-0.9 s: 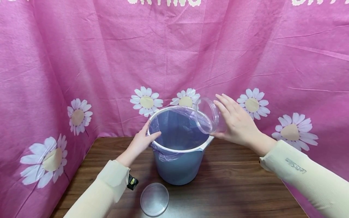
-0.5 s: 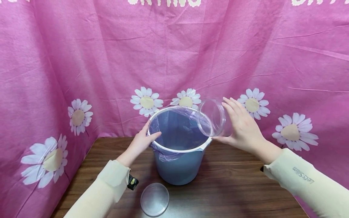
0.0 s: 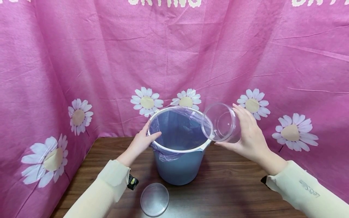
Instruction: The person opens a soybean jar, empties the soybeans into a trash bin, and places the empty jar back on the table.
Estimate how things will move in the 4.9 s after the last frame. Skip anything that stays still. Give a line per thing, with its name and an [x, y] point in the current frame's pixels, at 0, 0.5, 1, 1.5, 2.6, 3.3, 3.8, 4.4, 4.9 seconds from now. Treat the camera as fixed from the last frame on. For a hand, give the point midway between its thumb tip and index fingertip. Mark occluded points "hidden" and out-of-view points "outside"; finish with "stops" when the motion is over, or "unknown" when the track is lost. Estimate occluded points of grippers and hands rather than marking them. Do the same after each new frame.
clear plastic jar: [222, 123] [230, 129] [236, 139] [239, 152] [236, 171] [227, 179] [224, 179] [221, 180] [221, 181]
right hand: [229, 126] [238, 133] [245, 143] [248, 158] [244, 176] [236, 184] [232, 182] [229, 183] [230, 186]

